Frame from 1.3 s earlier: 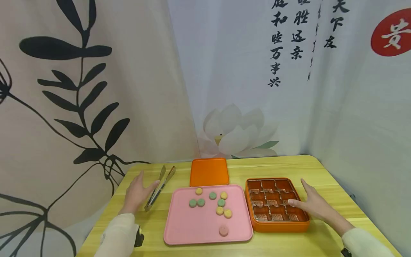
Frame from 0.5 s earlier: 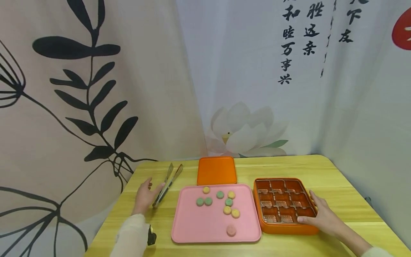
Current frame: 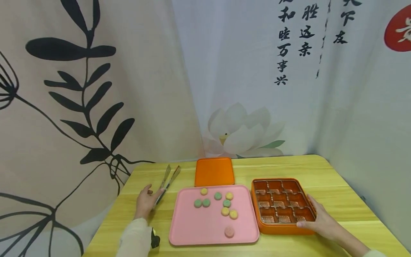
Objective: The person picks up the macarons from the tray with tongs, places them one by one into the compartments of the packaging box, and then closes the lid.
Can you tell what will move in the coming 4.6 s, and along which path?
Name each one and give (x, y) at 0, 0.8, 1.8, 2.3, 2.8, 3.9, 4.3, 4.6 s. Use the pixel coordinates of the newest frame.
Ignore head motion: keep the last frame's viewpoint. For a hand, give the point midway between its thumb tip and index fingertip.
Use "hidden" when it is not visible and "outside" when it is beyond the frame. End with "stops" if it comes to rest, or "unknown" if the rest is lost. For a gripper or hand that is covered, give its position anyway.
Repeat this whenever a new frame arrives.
metal tongs: (165, 186) (165, 185) (164, 184) (159, 180) (162, 185) (199, 223) (201, 229) (203, 231)
left hand: (153, 187) (157, 189) (158, 189) (152, 188) (152, 191) (185, 228) (187, 233) (191, 235)

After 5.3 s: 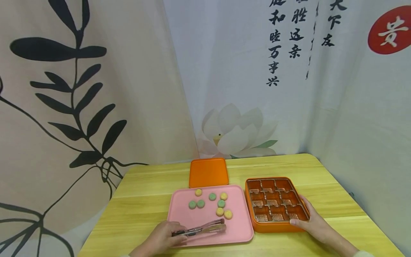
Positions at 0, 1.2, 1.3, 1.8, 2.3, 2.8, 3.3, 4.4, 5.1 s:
metal tongs: (198, 230) (216, 207) (221, 205) (237, 210) (231, 204) (211, 197) (190, 195) (168, 207) (171, 213)
pink macaron: (222, 226) (238, 201) (244, 200) (261, 207) (260, 215) stops
left hand: (185, 235) (202, 215) (207, 213) (223, 215) (216, 210) (199, 203) (179, 202) (156, 216) (160, 220)

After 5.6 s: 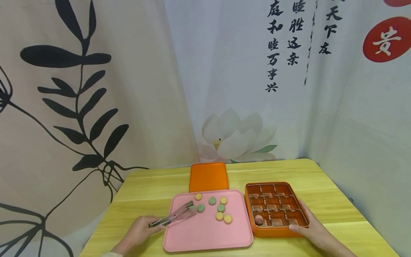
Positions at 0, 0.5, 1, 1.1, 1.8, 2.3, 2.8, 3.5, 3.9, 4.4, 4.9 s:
metal tongs: (172, 217) (171, 217) (172, 216) (172, 216) (181, 209) (196, 205) (223, 205) (255, 211) (252, 208) (241, 204) (222, 198)
green macaron: (192, 208) (192, 208) (191, 207) (192, 206) (202, 200) (217, 197) (245, 198) (277, 222) stops
left hand: (162, 223) (161, 223) (161, 224) (161, 223) (170, 218) (184, 214) (210, 212) (239, 218) (236, 216) (226, 212) (210, 206)

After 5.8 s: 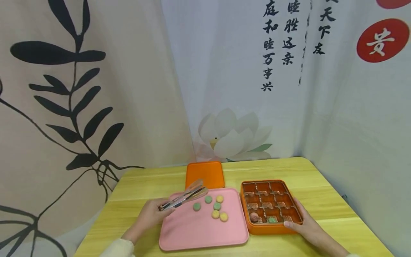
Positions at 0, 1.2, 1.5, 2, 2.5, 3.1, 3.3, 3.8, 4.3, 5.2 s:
metal tongs: (182, 198) (175, 212) (177, 213) (178, 213) (178, 213) (181, 210) (185, 208) (200, 204) (228, 201) (268, 210)
green macaron: (196, 206) (196, 206) (196, 206) (196, 206) (197, 206) (200, 201) (203, 200) (218, 196) (249, 194) (290, 210)
left hand: (171, 206) (165, 220) (166, 222) (167, 222) (167, 221) (170, 218) (173, 218) (188, 213) (214, 209) (253, 215)

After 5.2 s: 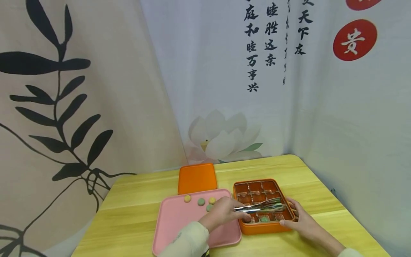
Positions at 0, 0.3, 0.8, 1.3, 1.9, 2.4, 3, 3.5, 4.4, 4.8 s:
metal tongs: (258, 208) (258, 206) (224, 201) (188, 206) (178, 214) (179, 220) (186, 223) (186, 222) (183, 220) (184, 219)
green macaron: (279, 206) (279, 217) stops
left hand: (244, 214) (242, 214) (211, 210) (177, 214) (166, 223) (168, 228) (173, 231) (174, 231) (171, 229) (171, 228)

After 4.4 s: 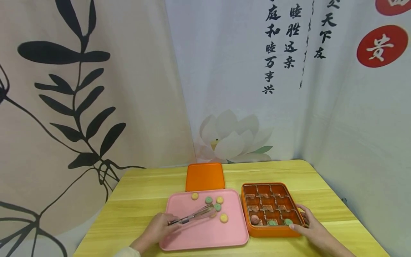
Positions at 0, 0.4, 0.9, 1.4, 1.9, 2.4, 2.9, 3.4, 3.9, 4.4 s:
metal tongs: (191, 217) (192, 216) (199, 209) (218, 202) (233, 200) (226, 200) (211, 200) (201, 210) (201, 219) (203, 222)
yellow macaron: (213, 211) (214, 209) (220, 202) (238, 195) (254, 208) stops
left hand: (179, 225) (180, 224) (187, 218) (206, 210) (219, 209) (214, 207) (199, 207) (187, 218) (189, 225) (190, 228)

